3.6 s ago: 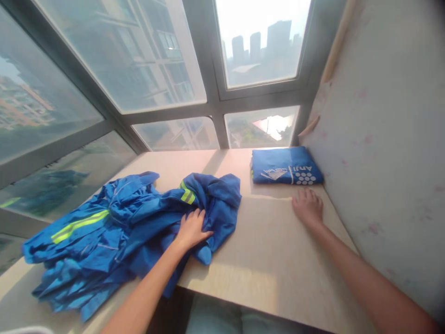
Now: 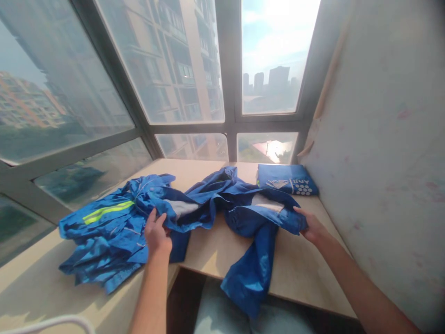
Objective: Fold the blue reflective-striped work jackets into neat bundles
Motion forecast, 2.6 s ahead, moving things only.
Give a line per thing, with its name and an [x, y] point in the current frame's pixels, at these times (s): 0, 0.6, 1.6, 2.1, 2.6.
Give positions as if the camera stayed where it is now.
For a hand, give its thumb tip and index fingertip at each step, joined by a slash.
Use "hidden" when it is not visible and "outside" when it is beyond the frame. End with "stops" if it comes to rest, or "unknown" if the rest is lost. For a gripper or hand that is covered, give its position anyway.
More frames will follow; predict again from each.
blue work jacket with reflective stripes: [228, 204] [233, 211] [225, 223] [229, 220] [226, 195]
left hand: [168, 213]/[162, 206] [213, 261]/[222, 255] [229, 202]/[220, 191] [200, 188]/[202, 185] [204, 162]/[202, 158]
right hand: [290, 208]/[289, 207] [326, 172]/[327, 167] [235, 205]/[233, 194] [260, 172]/[260, 174] [244, 146]/[246, 141]

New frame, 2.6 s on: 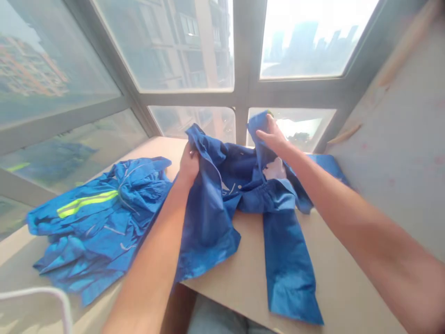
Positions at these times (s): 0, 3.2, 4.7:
blue work jacket with reflective stripes: [229, 197] [238, 221] [233, 231]
right hand: [259, 128]/[262, 122] [334, 211]/[329, 207] [259, 251]/[253, 248]

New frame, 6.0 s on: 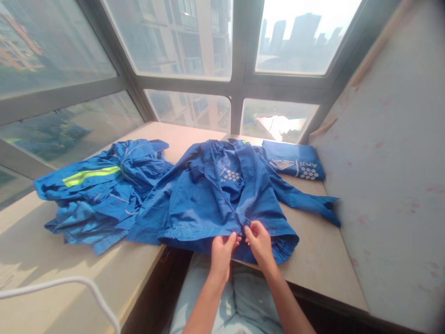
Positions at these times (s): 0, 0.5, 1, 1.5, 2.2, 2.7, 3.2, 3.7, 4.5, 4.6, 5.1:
left hand: [237, 232]/[235, 233] [237, 232]/[234, 234] [236, 233]/[234, 236] [236, 232]/[234, 234] [236, 233]/[234, 235] [236, 234]/[235, 236] [238, 235]/[239, 236] [239, 236]/[239, 238] [235, 231]/[237, 242] [234, 231]/[235, 241] [231, 231]/[231, 242]
right hand: [245, 226]/[247, 230] [248, 226]/[248, 221] [247, 226]/[247, 226] [247, 227]/[248, 226] [244, 231]/[244, 226] [240, 234]/[235, 232] [241, 232]/[238, 230] [240, 234]/[234, 233] [241, 239]/[233, 236] [239, 239]/[232, 235] [237, 240]/[228, 236]

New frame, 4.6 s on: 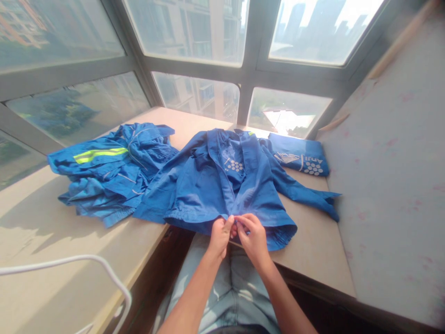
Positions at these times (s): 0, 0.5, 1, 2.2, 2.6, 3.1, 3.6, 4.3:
blue work jacket with reflective stripes: [229, 184] [229, 184] [229, 185] [237, 204] [235, 200] [237, 197] [238, 197] [237, 191]
left hand: [235, 215]/[235, 226] [231, 215]/[231, 226] [230, 216]/[232, 231] [229, 164]/[229, 156] [241, 174]/[245, 174] [228, 146]/[226, 135] [239, 143]/[240, 135] [232, 129]/[233, 126]
right hand: [239, 223]/[233, 219] [237, 223]/[229, 220] [268, 224]/[258, 213] [238, 152]/[237, 151] [247, 145]/[247, 144] [254, 133]/[253, 137] unknown

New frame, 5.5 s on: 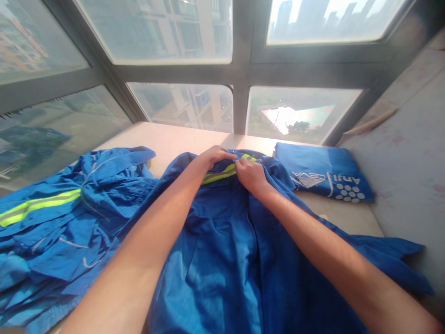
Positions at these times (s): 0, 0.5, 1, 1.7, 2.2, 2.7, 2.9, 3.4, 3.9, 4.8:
blue work jacket with reflective stripes: [243, 246] [244, 247] [244, 246] [244, 246] [243, 245] [243, 242] [243, 242] [238, 243] [233, 248] [231, 245]
left hand: [238, 158]/[232, 160] [238, 159]/[232, 160] [238, 159]/[235, 160] [237, 161]/[234, 160] [236, 162]/[233, 161] [230, 133]/[238, 120] [224, 142]/[230, 135] [223, 178]/[219, 168] [220, 173]/[220, 174] [216, 169]/[219, 168]
right hand: [240, 166]/[238, 166] [238, 162]/[237, 163] [237, 166]/[236, 165] [238, 165]/[235, 164] [239, 168]/[234, 162] [238, 164]/[233, 158] [252, 158]/[248, 155] [239, 187]/[233, 181] [245, 176]/[252, 184] [252, 163]/[245, 162]

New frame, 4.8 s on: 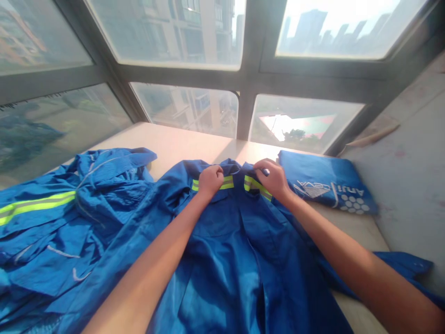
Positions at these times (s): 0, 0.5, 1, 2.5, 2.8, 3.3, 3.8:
blue work jacket with reflective stripes: [235, 255] [239, 259] [239, 261] [241, 272] [241, 270] [240, 271] [243, 274]
left hand: [220, 174]/[223, 173] [225, 180]/[221, 169] [217, 176]/[215, 170] [212, 184]/[209, 181] [213, 181]/[211, 173] [223, 184]/[224, 185] [253, 208]/[253, 206]
right hand: [258, 170]/[252, 169] [248, 188]/[255, 190] unknown

